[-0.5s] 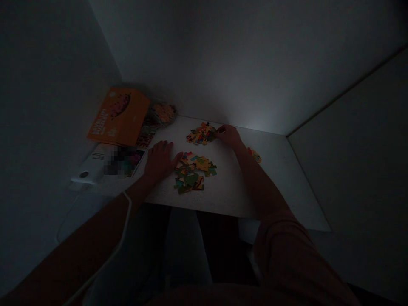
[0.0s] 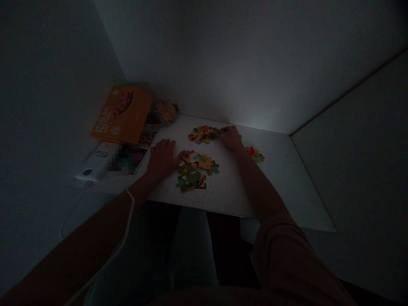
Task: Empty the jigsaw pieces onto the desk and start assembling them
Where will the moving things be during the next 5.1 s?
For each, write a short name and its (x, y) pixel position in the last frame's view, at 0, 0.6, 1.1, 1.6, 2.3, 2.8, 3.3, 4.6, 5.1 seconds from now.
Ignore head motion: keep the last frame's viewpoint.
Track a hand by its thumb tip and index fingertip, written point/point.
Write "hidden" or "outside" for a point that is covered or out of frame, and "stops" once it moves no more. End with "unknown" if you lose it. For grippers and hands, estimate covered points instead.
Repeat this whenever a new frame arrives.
green and cream jigsaw piece: (218, 133) (230, 91) (228, 95) hidden hidden hidden hidden hidden hidden
orange and red jigsaw piece: hidden hidden (205, 130) (205, 132) (209, 97) (254, 152) stops
teal and brown jigsaw piece: hidden hidden hidden hidden (206, 132) (206, 132) (207, 132) (200, 113) (196, 162)
right hand: (214, 134)/(221, 132) (228, 112)/(240, 83) (222, 121)/(235, 83) (204, 134)/(210, 127) (209, 117)/(218, 91) (254, 152)/(263, 141) (204, 137)/(212, 130) (206, 132)/(206, 105) (197, 146)/(197, 136)

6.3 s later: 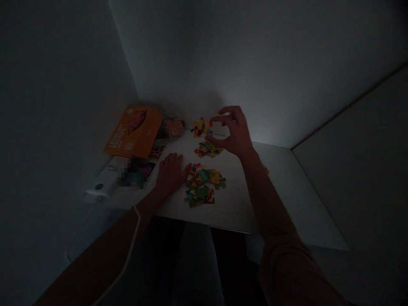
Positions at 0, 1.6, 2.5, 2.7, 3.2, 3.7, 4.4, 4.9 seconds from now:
yellow and red jigsaw piece: (201, 128) hidden (274, 165) stops
dark orange patterned jigsaw piece: hidden (202, 150) (211, 153) (213, 153) hidden hidden hidden hidden
green and yellow jigsaw piece: hidden (209, 147) (209, 147) (209, 147) (209, 147) (211, 145) (241, 142) (217, 170)
right hand: (205, 141)/(209, 123) (258, 167)/(266, 159) (209, 156)/(211, 146) (215, 160)/(216, 145) (211, 167)/(212, 157) (205, 147)/(214, 144) (245, 142)/(234, 149) (225, 159)/(228, 166)

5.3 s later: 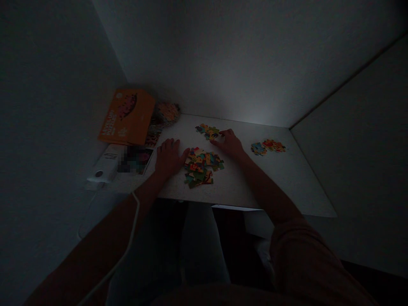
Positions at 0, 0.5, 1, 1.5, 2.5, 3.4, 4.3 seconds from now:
yellow and teal jigsaw piece: (212, 133) (212, 129) (249, 115) hidden hidden hidden hidden
blue and cream jigsaw piece: hidden hidden hidden hidden (225, 132) (227, 139) (203, 151)
right hand: (211, 142)/(217, 136) (216, 136)/(219, 125) (245, 122)/(257, 113) (234, 139)/(240, 135) (230, 136)/(230, 135) (233, 146)/(231, 146) (202, 138)/(203, 130)

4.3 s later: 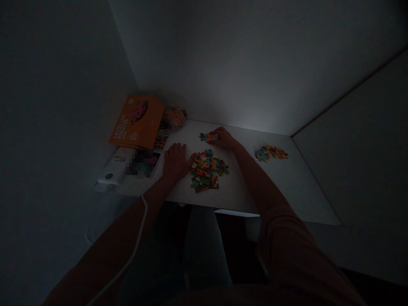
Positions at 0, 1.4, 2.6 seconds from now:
pile of colourful jigsaw pieces: (207, 171) (202, 168) (207, 162)
left hand: (193, 153)/(185, 145) (197, 165)/(196, 152) (213, 155)/(209, 142)
right hand: (207, 143)/(208, 135) (206, 172)/(201, 161) (217, 164)/(222, 151)

